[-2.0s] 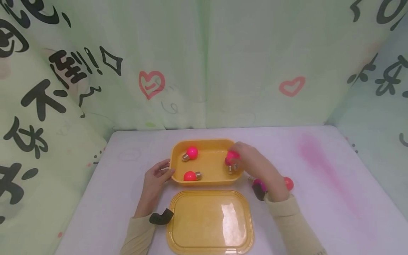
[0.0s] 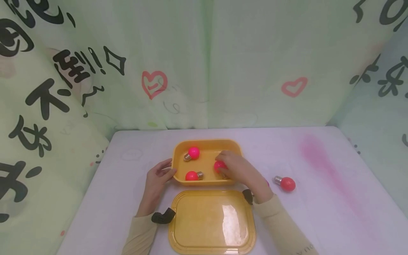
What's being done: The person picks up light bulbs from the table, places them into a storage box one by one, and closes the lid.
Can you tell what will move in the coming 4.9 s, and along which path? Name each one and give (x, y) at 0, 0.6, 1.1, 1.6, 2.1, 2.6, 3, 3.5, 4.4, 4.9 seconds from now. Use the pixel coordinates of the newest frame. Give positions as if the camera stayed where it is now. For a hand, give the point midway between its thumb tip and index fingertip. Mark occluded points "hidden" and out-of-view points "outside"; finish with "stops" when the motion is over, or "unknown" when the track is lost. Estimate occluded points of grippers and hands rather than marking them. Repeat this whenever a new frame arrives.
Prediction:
purple light bulb: (262, 185) (262, 185) (262, 185) (262, 185) (262, 185) (262, 185) (258, 182) (259, 181) (258, 171) (252, 169)
right hand: (223, 165) (228, 166) (235, 166) (245, 167) (254, 170) (256, 176) (257, 181) (257, 179) (256, 172) (250, 170)

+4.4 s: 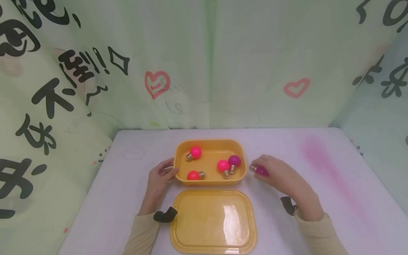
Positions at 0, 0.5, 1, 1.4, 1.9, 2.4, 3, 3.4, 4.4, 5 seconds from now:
purple light bulb: (260, 171) (253, 168) (245, 167) (238, 166) (229, 168) (224, 167) (218, 166) (213, 167) (213, 170) (214, 172)
right hand: (258, 172) (251, 170) (245, 169) (236, 167) (228, 168) (223, 168) (218, 168) (213, 169) (214, 170) (224, 169)

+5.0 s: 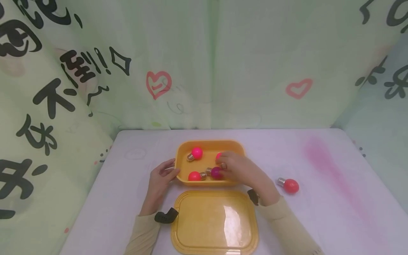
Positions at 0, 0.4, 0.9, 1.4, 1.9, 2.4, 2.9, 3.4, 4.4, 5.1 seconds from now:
red light bulb: (289, 186) (289, 186) hidden hidden hidden hidden (283, 180) (283, 180) (272, 172) (261, 168)
right hand: (225, 169) (236, 169) (249, 169) (260, 171) (269, 173) (275, 176) (281, 179) (282, 182) (271, 173) (258, 168)

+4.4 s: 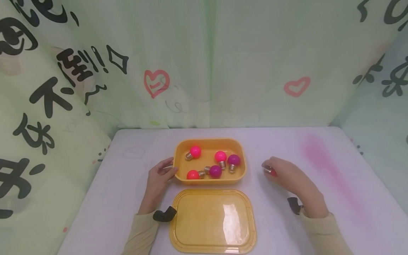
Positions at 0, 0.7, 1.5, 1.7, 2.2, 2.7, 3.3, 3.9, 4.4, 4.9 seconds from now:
red light bulb: (270, 171) (259, 166) (240, 163) (236, 163) (228, 164) (227, 167) (223, 166) (221, 165) (221, 165) hidden
right hand: (269, 171) (257, 167) (238, 164) (235, 164) (230, 166) (227, 170) (224, 168) stops

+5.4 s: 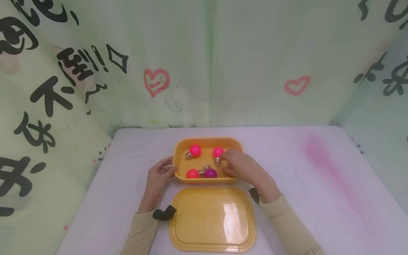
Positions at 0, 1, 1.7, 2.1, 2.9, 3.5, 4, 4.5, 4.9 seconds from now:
left hand: (182, 161) (178, 163) (174, 174) (174, 181) (178, 197) (180, 201) stops
right hand: (227, 165) (241, 168) (253, 175) (253, 183) (251, 198) stops

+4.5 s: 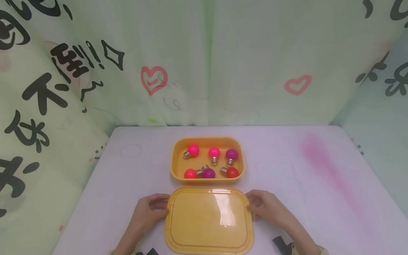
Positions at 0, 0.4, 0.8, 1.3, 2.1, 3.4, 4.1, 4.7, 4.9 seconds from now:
yellow box lid: (209, 220) (209, 220) (209, 220) (208, 219) (206, 206) (206, 172) (207, 160) stops
left hand: (176, 203) (176, 202) (176, 201) (173, 198) (168, 184) (164, 157) (163, 153) (168, 156) (168, 157)
right hand: (250, 202) (249, 201) (249, 200) (248, 196) (248, 184) (255, 160) (259, 156) stops

